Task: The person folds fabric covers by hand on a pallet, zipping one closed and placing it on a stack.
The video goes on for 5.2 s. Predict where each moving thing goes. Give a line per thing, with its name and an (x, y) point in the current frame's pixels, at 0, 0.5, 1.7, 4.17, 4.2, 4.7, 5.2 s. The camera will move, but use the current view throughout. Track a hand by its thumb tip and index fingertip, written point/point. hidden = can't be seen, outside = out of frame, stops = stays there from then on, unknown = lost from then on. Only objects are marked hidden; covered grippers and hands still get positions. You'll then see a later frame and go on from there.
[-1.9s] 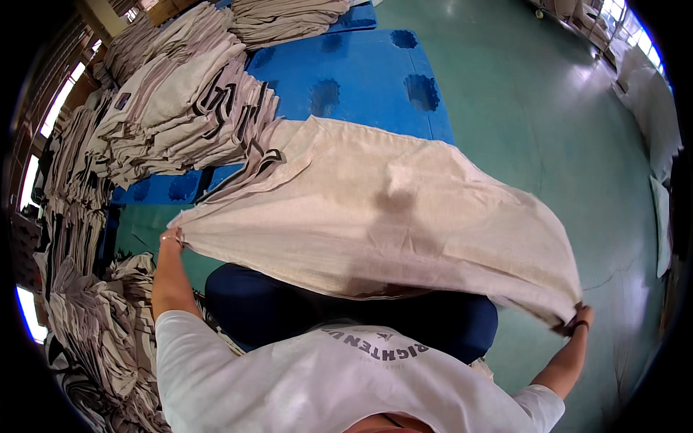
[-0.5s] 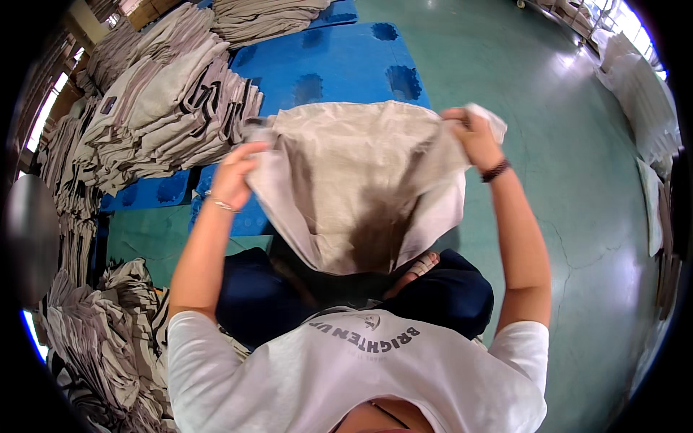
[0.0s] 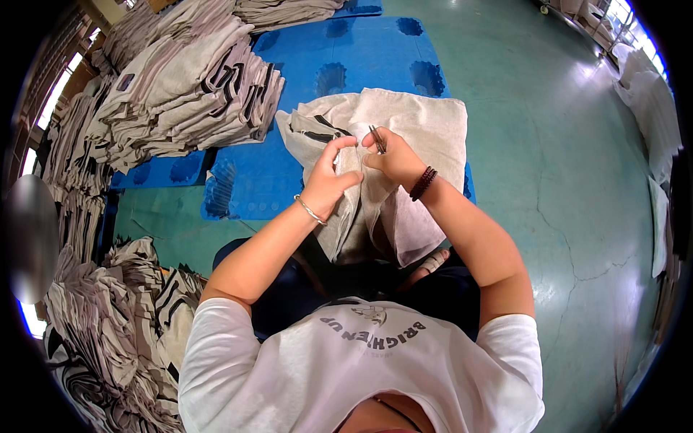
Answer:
beige fabric cover with black zipper: (384, 162) (386, 158) (354, 107) (381, 67) (378, 62) outside (373, 172)
small metal thread snips: (377, 139) (378, 153) (376, 176) hidden hidden hidden hidden
left hand: (359, 174)/(356, 142) (367, 192)/(356, 145) outside outside outside outside (263, 220)/(256, 214)
right hand: (366, 161)/(367, 149) (364, 154)/(360, 150) (368, 183)/(363, 171) (584, 3)/(584, 2) (569, 2)/(574, 2) (615, 14)/(611, 12) (474, 252)/(476, 247)

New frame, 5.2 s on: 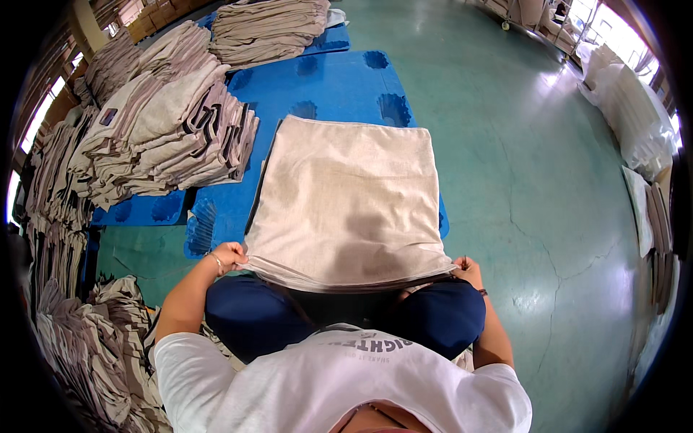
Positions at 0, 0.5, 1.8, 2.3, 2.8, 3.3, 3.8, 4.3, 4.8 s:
beige fabric cover with black zipper: (349, 206) (353, 220) (347, 188) (347, 205) (342, 203) (339, 205) (338, 203) (354, 190) (382, 190)
small metal thread snips: hidden (505, 256) hidden hidden (346, 220) (346, 219) (338, 237) (349, 206) (377, 215)
left hand: (247, 257)/(239, 251) (216, 255)/(210, 254) (255, 209)/(252, 207) (267, 217)/(255, 219) (259, 223)/(262, 224) (261, 224)/(266, 229) (260, 214)/(270, 216) (313, 176)/(318, 169) (380, 202)/(373, 188)
right hand: (452, 270)/(454, 266) (491, 267)/(495, 262) (447, 202)/(448, 209) (458, 213)/(458, 219) (338, 216)/(332, 210) (337, 216)/(335, 208) (344, 234)/(336, 220) (339, 206)/(332, 206) (380, 217)/(383, 213)

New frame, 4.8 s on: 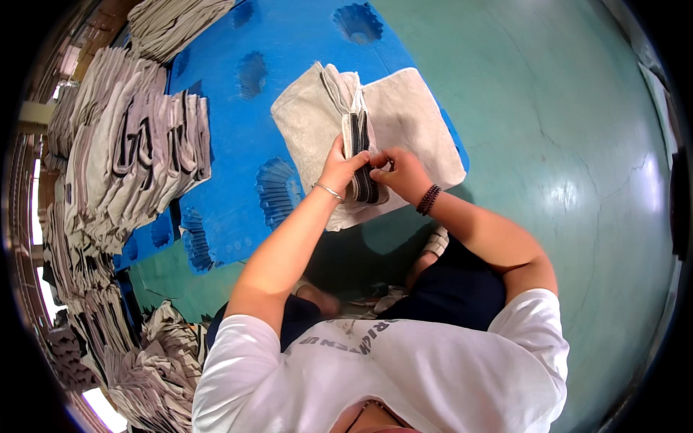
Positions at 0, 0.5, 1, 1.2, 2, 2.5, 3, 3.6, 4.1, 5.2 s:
small metal thread snips: (371, 167) (408, 168) (407, 168) (406, 169) (407, 166) (394, 179) (408, 178) (396, 182) (405, 165) (392, 161)
left hand: (369, 153)/(357, 134) (379, 162)/(376, 129) (377, 181)/(382, 169) (376, 181)/(382, 169) (377, 178)/(378, 177) (378, 176)/(377, 175) (375, 172)/(373, 173) (380, 181)/(379, 180) (379, 183)/(377, 180) (382, 184)/(388, 176)
right hand: (375, 174)/(378, 165) (392, 171)/(392, 173) (390, 173)/(393, 168) (389, 176)/(391, 169) (408, 178)/(407, 163) (405, 184)/(395, 173) (413, 183)/(404, 171) (404, 190)/(395, 176) (407, 174)/(401, 161) (397, 165)/(388, 156)

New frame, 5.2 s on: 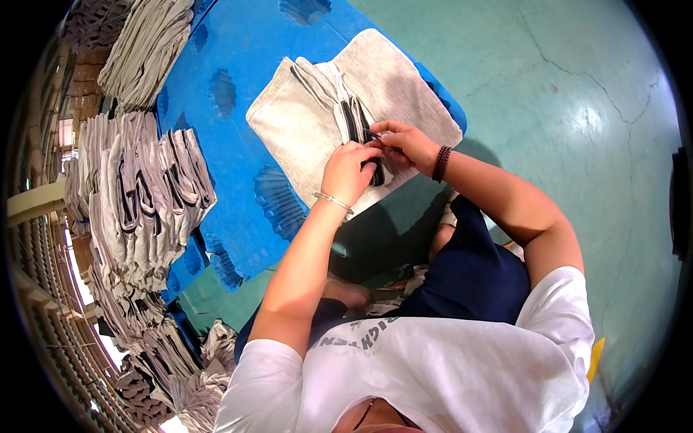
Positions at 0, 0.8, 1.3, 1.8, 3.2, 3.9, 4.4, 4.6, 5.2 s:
small metal thread snips: (378, 136) (396, 163) (388, 172) (387, 175) (385, 179) (381, 155) (397, 138) (398, 118) hidden
left hand: (372, 165)/(377, 155) (370, 171)/(370, 170) (370, 190)/(371, 188) (370, 204)/(369, 202) (355, 181)/(357, 183) (364, 188)/(366, 191) (350, 247)/(350, 236) (340, 252)/(337, 243) (316, 170)/(289, 149)
right hand: (384, 140)/(373, 132) (403, 167)/(393, 156) (402, 179)/(385, 168) (399, 179)/(384, 170) (404, 183)/(386, 173) (391, 167)/(375, 150) (401, 144)/(392, 129) (398, 127)/(396, 119) (334, 141)/(326, 127)

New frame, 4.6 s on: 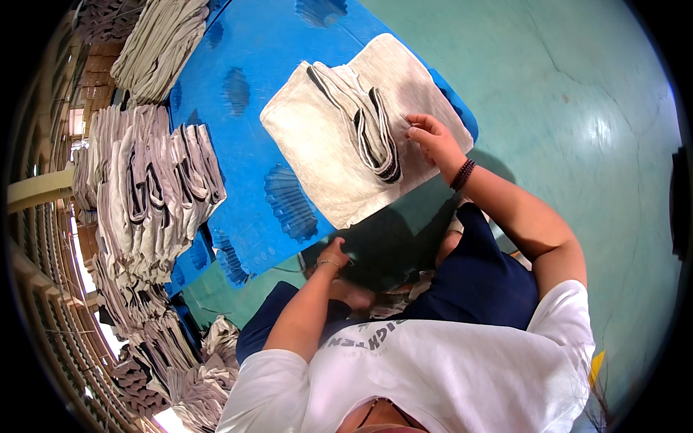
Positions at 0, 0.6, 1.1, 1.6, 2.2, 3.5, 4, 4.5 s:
beige fabric cover with black zipper: (365, 128) (359, 126) (370, 116) (376, 121) (348, 149) (338, 154) stops
small metal thread snips: (410, 123) hidden hidden (446, 100) (381, 233) (402, 109) (457, 149) (431, 157)
left hand: (346, 254)/(343, 245) (327, 171)/(300, 150) (436, 142)/(423, 110) (344, 162)/(312, 150) (283, 150)/(271, 124) (334, 218)/(343, 216) (312, 201)/(294, 187) (402, 158)/(399, 149)
right hand: (410, 131)/(408, 124) (346, 143)/(338, 129) (450, 118)/(445, 118) (446, 123)/(453, 92) (385, 244)/(382, 239) (407, 119)/(395, 102) (449, 151)/(449, 149) (431, 169)/(437, 154)

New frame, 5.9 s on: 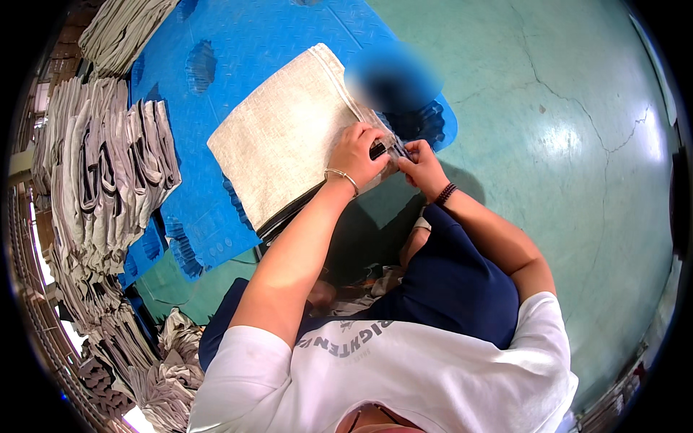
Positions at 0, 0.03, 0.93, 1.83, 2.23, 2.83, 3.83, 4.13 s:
small metal thread snips: (403, 152) (403, 150) (403, 149) (405, 125) (392, 136) (390, 136) (398, 93) hidden
left hand: (384, 155)/(380, 137) (384, 155)/(380, 137) (385, 155)/(380, 138) (383, 145)/(376, 134) (377, 137)/(372, 131) (380, 141)/(375, 134) (386, 153)/(384, 144) (387, 159)/(384, 148)
right hand: (399, 161)/(405, 151) (399, 161)/(406, 150) (399, 160)/(405, 152) (405, 131)/(406, 128) (400, 151)/(406, 135) (396, 150)/(403, 135) (384, 94)/(378, 82) (340, 79)/(336, 68)

